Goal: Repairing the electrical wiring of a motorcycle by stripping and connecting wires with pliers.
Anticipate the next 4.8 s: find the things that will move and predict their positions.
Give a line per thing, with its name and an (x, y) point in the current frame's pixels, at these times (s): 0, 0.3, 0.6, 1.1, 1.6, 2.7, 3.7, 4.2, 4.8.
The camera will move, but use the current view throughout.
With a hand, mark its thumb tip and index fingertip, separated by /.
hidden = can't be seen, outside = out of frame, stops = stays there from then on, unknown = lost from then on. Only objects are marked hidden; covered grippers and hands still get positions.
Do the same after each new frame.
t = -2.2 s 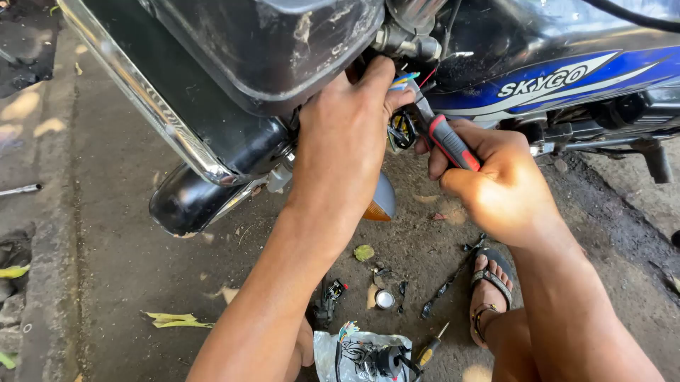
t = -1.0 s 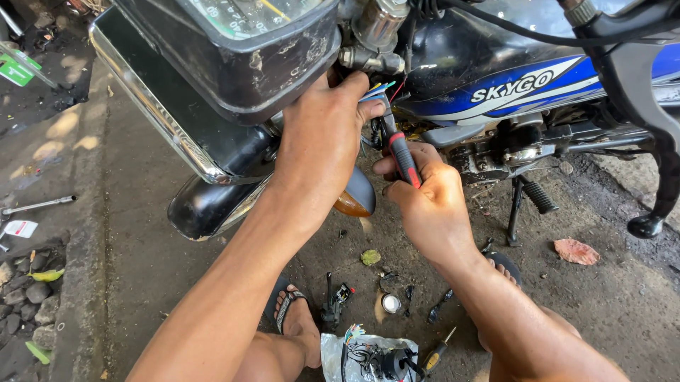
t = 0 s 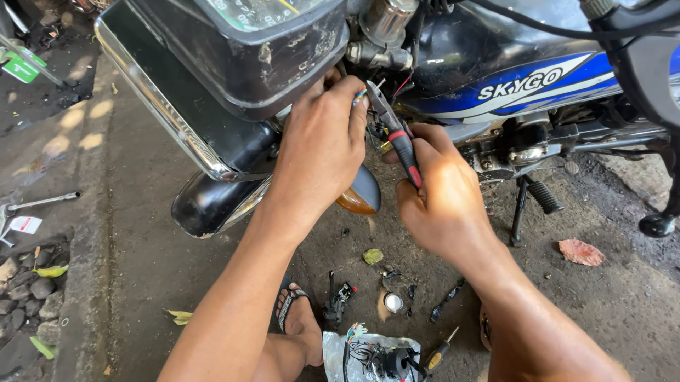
red and black cutting pliers: (398, 137) (411, 129) (413, 127) (413, 133) (494, 105) (438, 122) (430, 125) (415, 133) (413, 132)
bundle of colored wires: (360, 97) (361, 105) (373, 108) (379, 111) (382, 113) (344, 83) (351, 99) (341, 97) (343, 95)
left hand: (362, 100)/(364, 98) (392, 111)/(360, 106) (374, 111)/(370, 102) (370, 114)/(369, 99) (410, 135)/(382, 83) (340, 93)/(347, 75) (348, 103)/(356, 91) (339, 101)/(347, 86) (340, 99)/(346, 84)
right hand: (415, 189)/(393, 163) (426, 177)/(412, 180) (428, 179)/(408, 172) (414, 193)/(396, 168) (471, 168)/(450, 136) (442, 171)/(413, 148) (440, 167)/(415, 142) (434, 169)/(410, 145) (429, 173)/(417, 147)

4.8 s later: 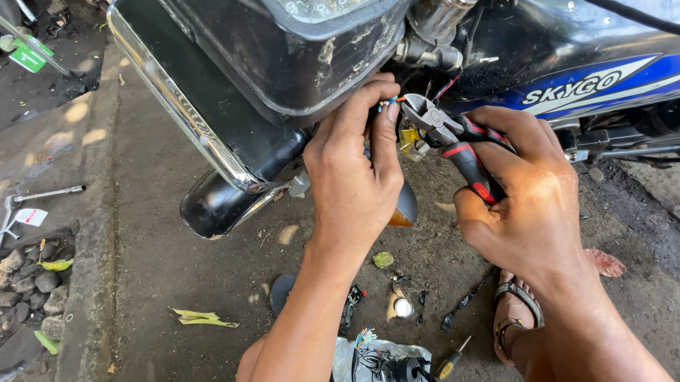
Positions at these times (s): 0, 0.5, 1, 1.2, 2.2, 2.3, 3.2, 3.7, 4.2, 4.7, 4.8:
red and black cutting pliers: (459, 143) (460, 139) (452, 141) (453, 141) (454, 142) (466, 138) (467, 147) (462, 149) (455, 137) (496, 144) (488, 144)
bundle of colored wires: (390, 102) (383, 108) (393, 92) (392, 90) (422, 85) (433, 81) (406, 121) (409, 117) (405, 132) (406, 107) (417, 104)
left hand: (386, 106)/(393, 89) (383, 113)/(394, 97) (381, 99)/(390, 69) (379, 102)/(388, 89) (409, 110)/(409, 84) (426, 117)/(419, 78) (441, 132)/(398, 132) (441, 128)/(393, 138) (436, 129)/(387, 148) (409, 115)/(424, 111) (412, 117)/(432, 107)
right hand: (476, 189)/(463, 160) (468, 181)/(443, 174) (461, 181)/(437, 168) (464, 181)/(440, 160) (459, 169)/(452, 167) (476, 180)/(458, 183) (485, 203)/(471, 191) (469, 210)/(449, 181) (452, 196)/(428, 175) (501, 178)/(472, 171) (500, 180)/(462, 155)

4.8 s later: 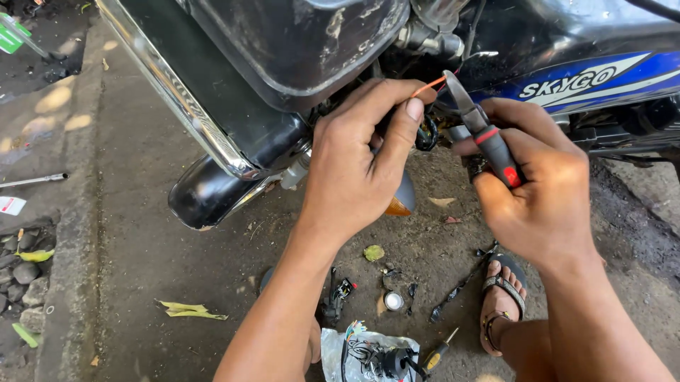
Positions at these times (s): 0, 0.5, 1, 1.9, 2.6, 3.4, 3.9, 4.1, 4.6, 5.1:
red and black cutting pliers: (487, 136) (470, 130) (463, 145) (498, 110) (476, 127) (467, 156) (485, 115) (474, 118) (451, 132) (464, 127)
bundle of colored wires: (420, 91) (428, 94) (414, 116) (413, 116) (392, 98) (408, 113) (414, 106) (408, 104) (400, 91) (409, 96)
left hand: (415, 104)/(434, 95) (412, 104)/(424, 103) (446, 126)/(412, 130) (450, 123)/(414, 124) (370, 128)/(388, 61) (395, 121)/(407, 106) (392, 109)/(406, 119) (394, 86)/(403, 69) (390, 103)/(390, 57) (398, 96)/(407, 73)
right hand: (497, 172)/(460, 147) (479, 165)/(472, 127) (475, 184)/(455, 182) (472, 170)/(455, 132) (481, 181)/(448, 137) (482, 201)/(467, 167) (491, 171)/(481, 145) (484, 168)/(474, 149) (480, 185)/(450, 135) (480, 176)/(447, 165)

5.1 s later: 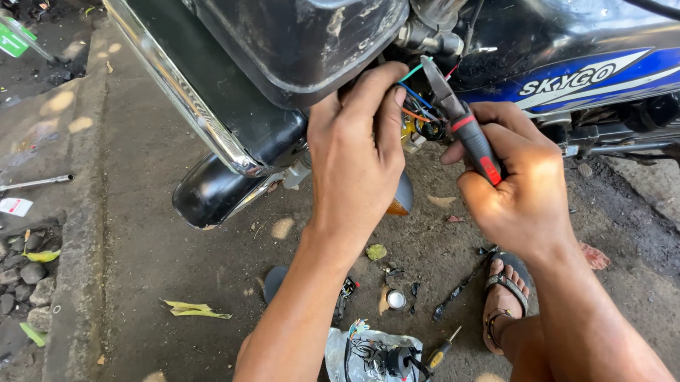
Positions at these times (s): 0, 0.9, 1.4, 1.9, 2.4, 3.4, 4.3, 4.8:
red and black cutting pliers: (463, 123) (463, 119) (469, 128) (467, 130) (470, 114) (490, 121) (465, 123) (463, 118)
bundle of colored wires: (409, 93) (412, 76) (405, 93) (419, 86) (405, 92) (405, 92) (405, 93) (402, 80)
left hand: (398, 93)/(406, 70) (425, 97)/(420, 68) (429, 101)/(398, 114) (433, 94)/(404, 115) (430, 103)/(403, 116) (398, 97)/(405, 82) (400, 94)/(399, 88) (390, 88)/(388, 52)
right hand: (479, 171)/(447, 161) (476, 170)/(455, 166) (488, 190)/(460, 165) (485, 190)/(463, 178) (483, 174)/(451, 135) (501, 167)/(469, 141) (483, 154)/(463, 130) (480, 160)/(450, 142)

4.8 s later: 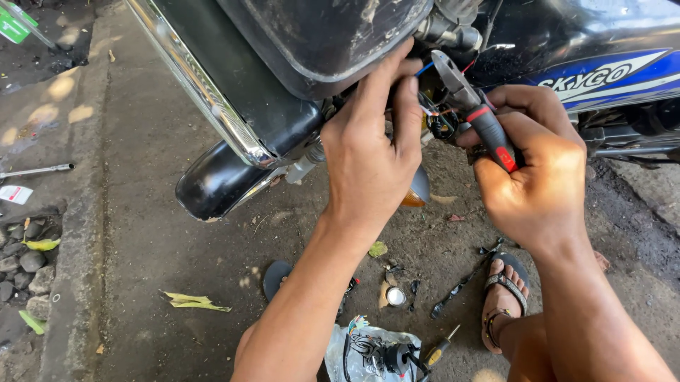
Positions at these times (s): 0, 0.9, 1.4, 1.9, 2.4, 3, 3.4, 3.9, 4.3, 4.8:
red and black cutting pliers: (478, 115) (470, 123) (484, 121) (479, 121) (490, 125) (486, 131) (493, 123) (507, 111) (475, 154) (471, 146)
bundle of colored wires: (422, 73) (436, 70) (464, 58) (440, 64) (448, 71) (455, 73) (433, 99) (414, 98) (405, 97) (401, 98)
left hand: (408, 81)/(409, 44) (413, 84)/(423, 72) (456, 102)/(442, 57) (457, 92)/(416, 110) (468, 92)/(422, 110) (471, 96)/(426, 111) (462, 89)/(427, 114) (445, 124)/(421, 38) (401, 129)/(416, 45) (389, 117)/(413, 49)
right hand: (494, 157)/(464, 138) (482, 167)/(480, 129) (499, 171)/(479, 168) (488, 176)/(480, 171) (506, 179)/(478, 171) (495, 186)/(471, 172) (484, 181)/(463, 163) (492, 166)/(470, 139) (510, 180)/(474, 167) (500, 190)/(470, 159)

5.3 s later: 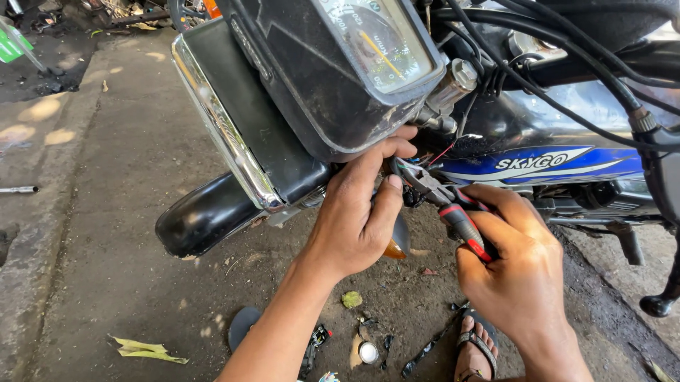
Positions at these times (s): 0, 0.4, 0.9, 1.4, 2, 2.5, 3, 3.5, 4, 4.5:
red and black cutting pliers: (452, 207) (454, 211) (457, 206) (453, 197) (451, 189) (447, 191) (446, 195) (462, 194) (461, 201) (466, 196)
bundle of colored wires: (401, 166) (401, 165) (407, 159) (416, 158) (415, 172) (417, 159) (425, 148) (437, 148) (430, 156) (434, 153)
left hand: (392, 178)/(411, 155) (391, 178)/(411, 155) (406, 169)/(419, 141) (409, 173)/(417, 152) (404, 159)/(412, 158) (406, 160)/(413, 152) (415, 164)/(412, 166) (453, 184)/(424, 144) (452, 174)/(412, 181) (463, 181)/(414, 176)
right hand: (472, 242)/(456, 218) (479, 244)/(459, 219) (473, 241)/(450, 230) (472, 228)/(466, 198) (452, 200)/(458, 186) (459, 229)/(445, 213) (462, 238)/(443, 227) (468, 233)/(464, 235) (464, 248)/(468, 245) (476, 243)/(462, 234)

